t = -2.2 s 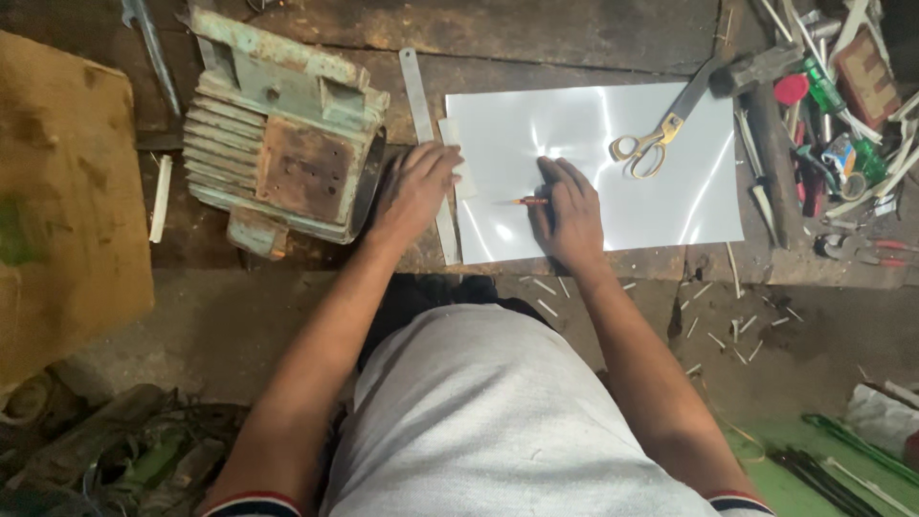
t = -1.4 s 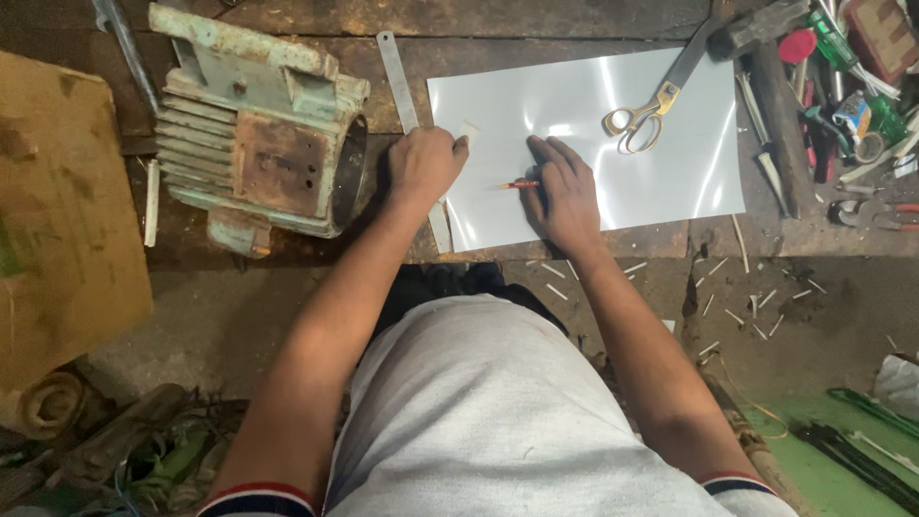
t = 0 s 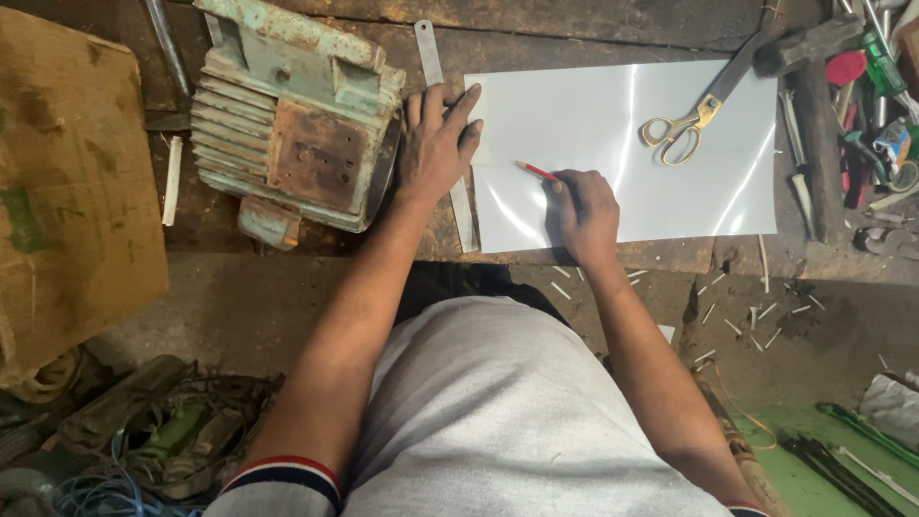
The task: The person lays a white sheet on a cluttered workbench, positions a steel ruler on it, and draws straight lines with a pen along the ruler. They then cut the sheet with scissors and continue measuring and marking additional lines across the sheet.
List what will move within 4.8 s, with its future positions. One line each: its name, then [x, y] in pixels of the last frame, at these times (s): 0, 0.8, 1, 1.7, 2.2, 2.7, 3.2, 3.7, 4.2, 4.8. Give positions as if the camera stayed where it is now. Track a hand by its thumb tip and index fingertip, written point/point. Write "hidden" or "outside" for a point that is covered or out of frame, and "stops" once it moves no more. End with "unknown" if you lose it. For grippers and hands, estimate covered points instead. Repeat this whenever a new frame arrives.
steel ruler: [447, 136] [447, 136] [447, 136] [447, 136] [447, 136] [447, 136] [447, 136] [447, 136] [440, 180] [463, 185]
red pencil: [543, 175] [499, 97] [495, 89] [558, 245] [539, 253] [524, 259] [517, 261] [541, 204] [546, 170] [540, 166]
small translucent white strip: [478, 122] [479, 122] [478, 120] [490, 257] [486, 261] [487, 260] [488, 258] [496, 253] [541, 164] [539, 159]
left hand: [480, 127]/[477, 90] [478, 132]/[477, 89] [475, 128]/[476, 89] [491, 267]/[488, 233] [485, 275]/[486, 239] [482, 272]/[484, 239] [485, 273]/[485, 239] [496, 257]/[491, 224] [451, 271]/[462, 228] [484, 256]/[507, 231]
right hand: [558, 182]/[560, 176] [513, 115]/[507, 100] [509, 109]/[504, 98] [562, 247]/[555, 243] [540, 254]/[539, 245] [522, 264]/[522, 249] [510, 261]/[512, 246] [539, 234]/[536, 214] [507, 230]/[533, 189] [512, 223]/[529, 186]

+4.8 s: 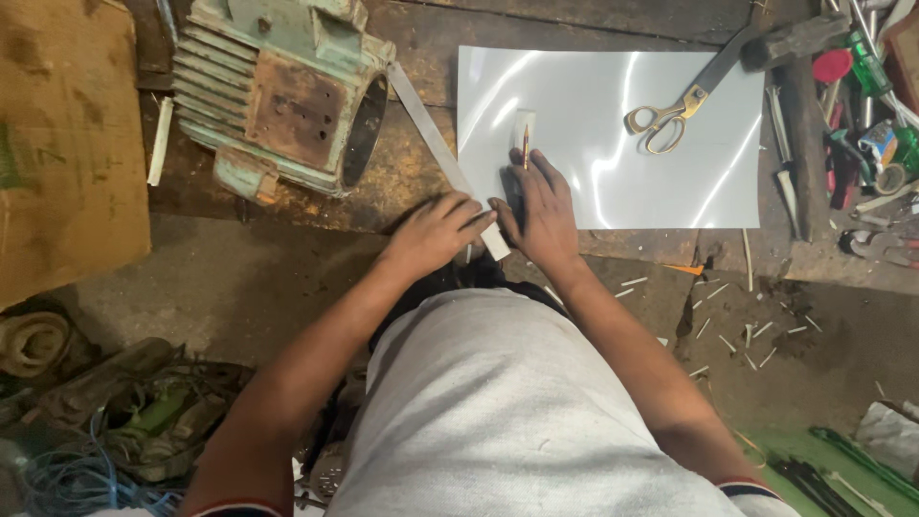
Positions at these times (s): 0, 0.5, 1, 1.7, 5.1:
steel ruler: [447, 161] [455, 163] [463, 138] [468, 139] hidden
left hand: [467, 238]/[491, 213] [480, 209]/[463, 160] [469, 196]/[467, 128] [468, 199]/[455, 100] [569, 259]/[600, 190]
right hand: [495, 204]/[513, 167] [499, 198]/[513, 167] [475, 228]/[514, 166] [469, 238]/[513, 163] outside

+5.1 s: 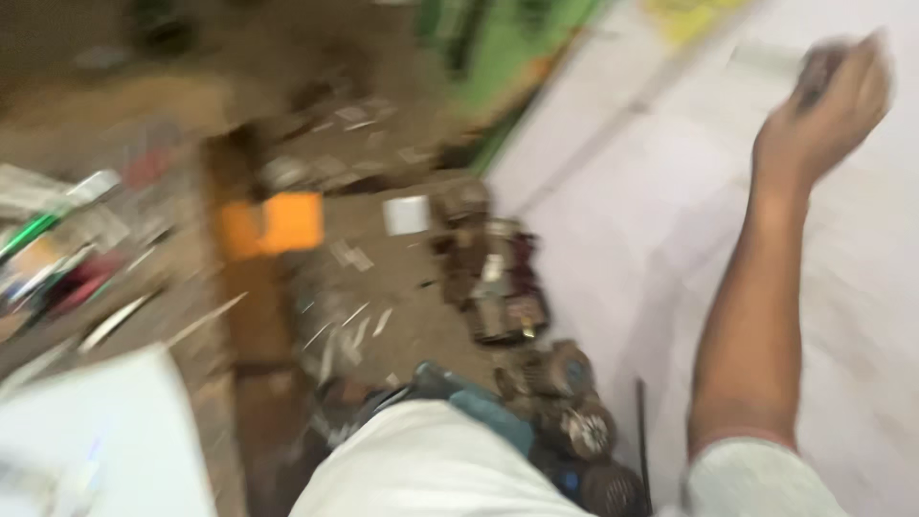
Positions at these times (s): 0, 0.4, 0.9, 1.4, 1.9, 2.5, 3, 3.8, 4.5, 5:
red pencil: hidden [195, 459] outside outside outside outside outside outside outside outside
left hand: [264, 466]/[173, 473] outside outside outside outside outside outside outside outside outside
right hand: [821, 81]/[819, 72] [221, 451]/[180, 471] outside outside outside outside outside outside outside outside

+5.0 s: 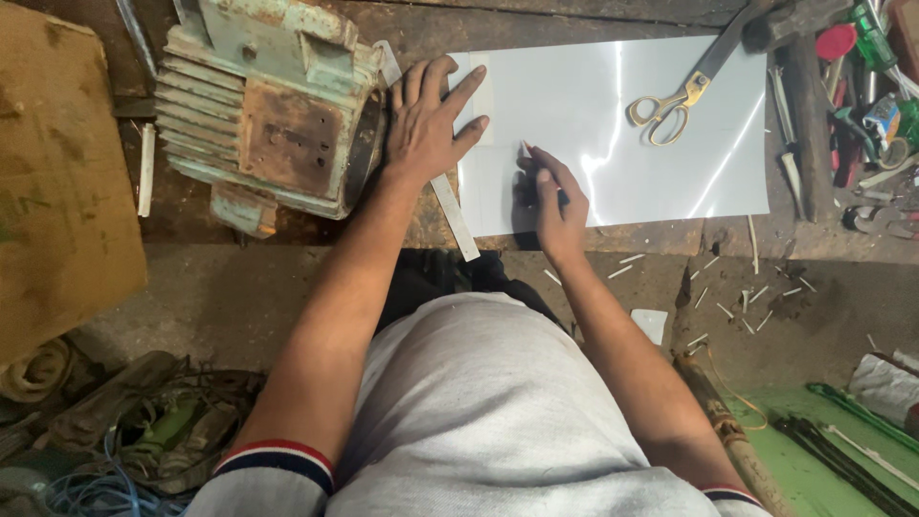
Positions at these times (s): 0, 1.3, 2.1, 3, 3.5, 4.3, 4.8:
steel ruler: [428, 151] [428, 151] [428, 151] [428, 151] [429, 169] [489, 154] [489, 150]
red pencil: [540, 164] [556, 252] [539, 243] [519, 244] [573, 180] [545, 173] [545, 170]
small translucent white strip: [481, 105] [488, 244] [490, 248] [492, 251] [589, 165] stops
left hand: [485, 122]/[481, 68] [485, 257]/[489, 218] [486, 248]/[490, 221] [481, 248]/[488, 220] [460, 233]/[437, 182] [490, 183]/[473, 100] [479, 195]/[466, 97]
right hand: [544, 169]/[535, 146] [560, 257]/[553, 240] [538, 248]/[537, 230] [511, 242]/[510, 226] [552, 217]/[558, 183] [490, 247]/[531, 177] [497, 245]/[533, 174]

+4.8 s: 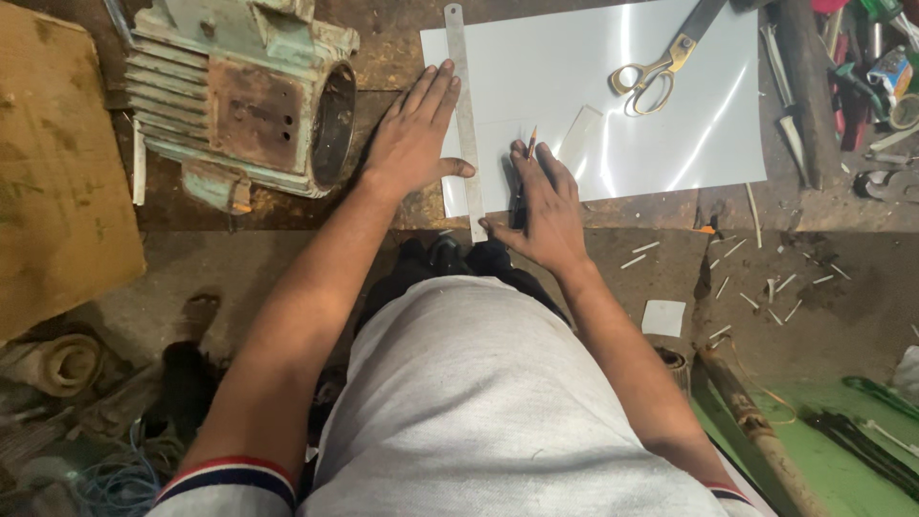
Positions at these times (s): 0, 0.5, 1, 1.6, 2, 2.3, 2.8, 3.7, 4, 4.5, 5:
steel ruler: [467, 124] [466, 121] [466, 122] [466, 121] [468, 127] [465, 124] [466, 119] [437, 127] stops
red pencil: [531, 146] [530, 147] [529, 147] [527, 177] [497, 191] [494, 145] [512, 244] [522, 220] [543, 231] [534, 238] [527, 229]
small translucent white strip: [579, 141] [579, 141] [579, 141] [579, 141] [579, 141] [579, 141] [579, 141] [494, 223] stops
left hand: [469, 177]/[451, 77] [470, 178]/[449, 77] [469, 188]/[449, 78] [472, 189]/[452, 79] [473, 187]/[457, 79] [477, 188]/[460, 82] [478, 187]/[462, 82] [490, 237]/[494, 198] stops
right hand: [487, 225]/[519, 150] [485, 224]/[517, 154] [485, 224]/[517, 153] [524, 188]/[529, 157] [497, 207]/[495, 180] [492, 156]/[495, 127] [507, 249]/[507, 238] [518, 256]/[512, 222] [531, 234]/[529, 213] [520, 230]/[520, 212] [510, 219]/[514, 207]

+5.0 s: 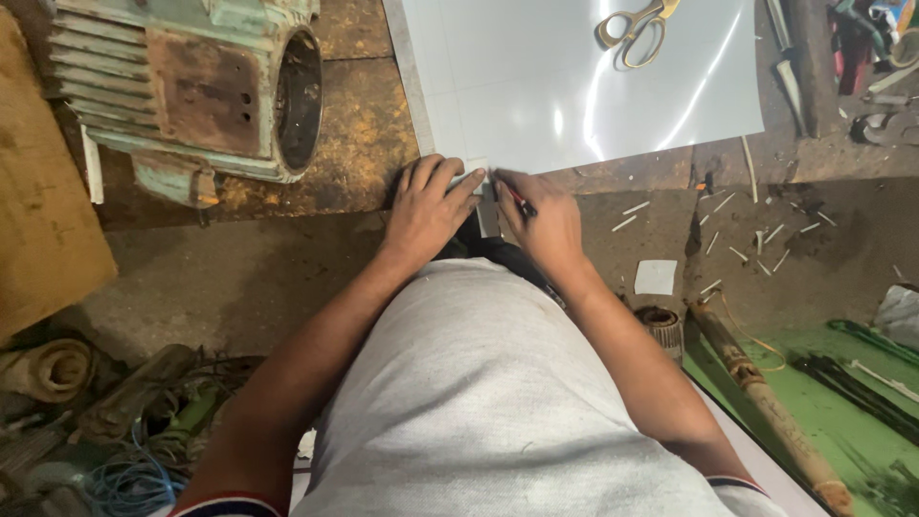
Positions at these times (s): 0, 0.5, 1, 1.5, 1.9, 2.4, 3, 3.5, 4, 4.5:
steel ruler: [414, 90] [414, 90] [414, 90] [414, 90] [414, 90] [416, 97] [466, 82] stops
red pencil: [517, 198] [537, 137] [540, 140] [502, 34] [487, 18] [546, 97] [528, 133] stops
small translucent white strip: [484, 198] [461, 104] [454, 36] [455, 34] [451, 36] [537, 61] [549, 71] stops
left hand: [476, 204]/[479, 173] [467, 122]/[462, 84] [453, 43]/[451, 0] [456, 42]/outside [457, 43]/outside [428, 100]/[416, 35] [468, 128]/[446, 33] [469, 130]/[443, 28] [468, 141]/[444, 28] unknown
right hand: [499, 189]/[502, 176] [526, 131]/[523, 113] [526, 133]/[523, 115] [493, 32]/[493, 21] [480, 13]/outside [523, 135]/[532, 99] [491, 199]/[517, 139] stops

